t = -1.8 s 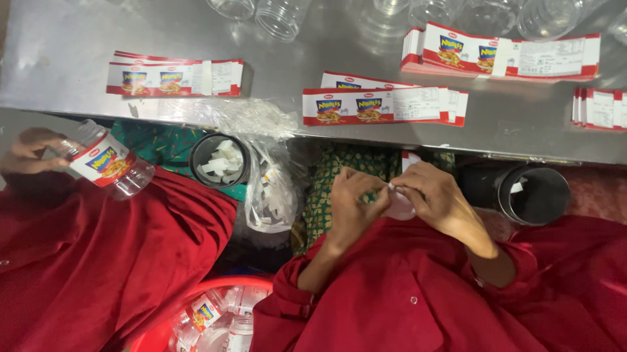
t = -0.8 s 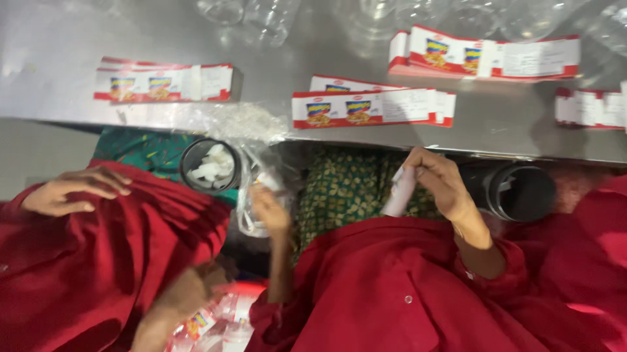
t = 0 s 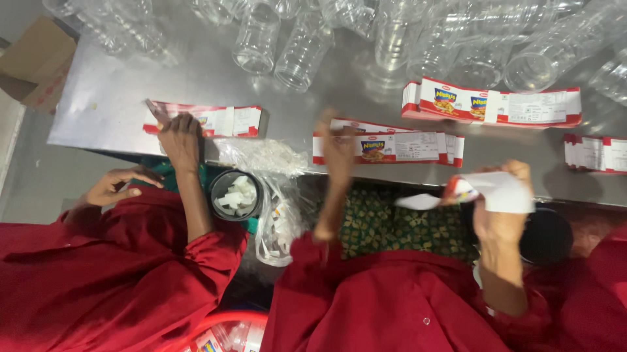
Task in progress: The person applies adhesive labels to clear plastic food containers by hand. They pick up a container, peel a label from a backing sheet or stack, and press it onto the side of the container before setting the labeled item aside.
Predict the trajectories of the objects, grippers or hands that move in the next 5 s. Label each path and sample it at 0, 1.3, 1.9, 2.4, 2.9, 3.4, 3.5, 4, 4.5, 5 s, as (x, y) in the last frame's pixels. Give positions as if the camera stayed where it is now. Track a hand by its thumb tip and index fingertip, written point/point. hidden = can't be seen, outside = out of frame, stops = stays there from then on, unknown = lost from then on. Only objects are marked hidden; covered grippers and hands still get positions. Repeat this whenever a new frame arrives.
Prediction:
red and white Nibbles label: (470, 191) (403, 232) (403, 228) (412, 175) (395, 177) (328, 108) (306, 87) (323, 70) stops
clear plastic jar: (303, 52) (389, 226) (394, 229) (424, 172) (394, 177) (326, 107) (306, 85) (320, 63) stops
left hand: (356, 127)/(337, 122) (381, 243)/(369, 191) (374, 242)/(371, 204) (373, 195)/(382, 197) (373, 192)/(375, 194) (325, 142)/(327, 140) (313, 108)/(313, 105) (441, 167)/(445, 125) (441, 155)/(439, 143) (410, 157)/(410, 164)
right hand: (485, 178)/(498, 172) (405, 235)/(399, 225) (412, 217)/(414, 206) (428, 209)/(430, 187) (410, 203)/(413, 194) (441, 157)/(447, 149) (447, 160)/(458, 144) (465, 165)/(486, 134) (466, 161)/(493, 134) (457, 167)/(456, 159)

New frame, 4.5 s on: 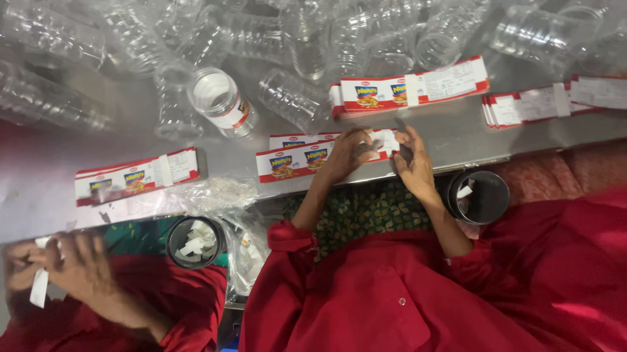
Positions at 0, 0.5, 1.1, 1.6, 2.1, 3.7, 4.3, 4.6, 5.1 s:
red and white Nibbles label: hidden (356, 164) (368, 173) (364, 204) (355, 217) (434, 191) (376, 213) (337, 220) (397, 197)
red and white Nibbles label: hidden hidden hidden hidden hidden (305, 131) (268, 86) stops
left hand: (372, 155)/(367, 144) (344, 168)/(346, 174) (368, 205)/(365, 193) (344, 222)/(345, 221) (343, 233)/(338, 230) (278, 97)/(287, 109) (360, 211)/(363, 204) (320, 221)/(322, 216) (299, 227)/(297, 203)
right hand: (395, 155)/(410, 125) (388, 166)/(385, 158) (377, 202)/(370, 194) (356, 219)/(353, 217) (348, 228)/(346, 227) (482, 184)/(474, 187) (388, 229)/(378, 210) (364, 246)/(351, 212) (430, 176)/(430, 163)

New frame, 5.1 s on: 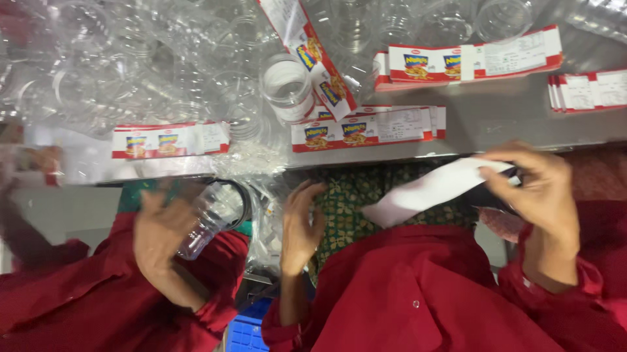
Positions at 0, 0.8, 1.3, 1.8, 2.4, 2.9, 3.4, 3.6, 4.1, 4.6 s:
red and white Nibbles label: (436, 191) (389, 200) (374, 219) (410, 206) (511, 139) (501, 179) (398, 221) (399, 217) (398, 218) (391, 226)
clear plastic jar: hidden hidden hidden hidden hidden (378, 160) (384, 211) (386, 212) (387, 214) (391, 223)
left hand: (327, 210)/(326, 187) (384, 207)/(379, 194) (340, 211)/(348, 205) (363, 205)/(349, 181) outside (375, 130)/(352, 115) (352, 208)/(366, 173) (373, 225)/(370, 174) (378, 223)/(372, 177) (373, 237)/(373, 199)
right hand: (478, 173)/(480, 158) (399, 202)/(392, 194) (389, 211)/(381, 208) (427, 165)/(420, 172) (531, 171)/(544, 169) (522, 194)/(528, 186) (413, 226)/(405, 216) (412, 224)/(404, 214) (412, 222)/(406, 212) (413, 208)/(417, 200)

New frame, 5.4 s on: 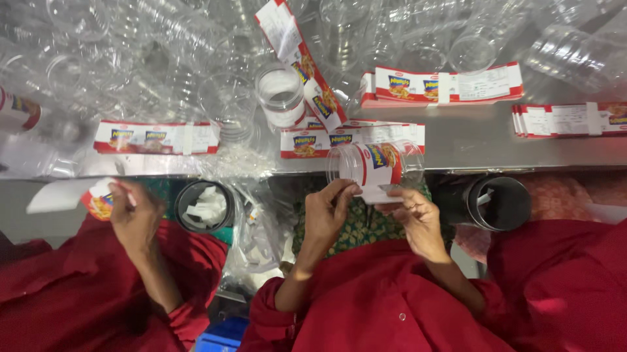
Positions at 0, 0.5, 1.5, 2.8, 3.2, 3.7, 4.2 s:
red and white Nibbles label: (378, 170) (372, 182) (293, 54) stops
clear plastic jar: (376, 166) (368, 182) (291, 47) stops
red and white Nibbles label: (301, 65) (301, 65) (395, 151) (376, 217) (387, 215) (472, 201) (420, 183)
left hand: (353, 185)/(355, 185) (353, 191)/(351, 193) (385, 172)/(373, 151) (296, 203)/(294, 196) (346, 207)/(350, 207) (322, 33)/(313, 30) (397, 201)/(403, 195)
right hand: (394, 210)/(394, 199) (378, 184)/(389, 182) (411, 174)/(412, 157) (384, 200)/(382, 198) (381, 209)/(378, 190) (515, 191)/(516, 187) (406, 220)/(400, 195)

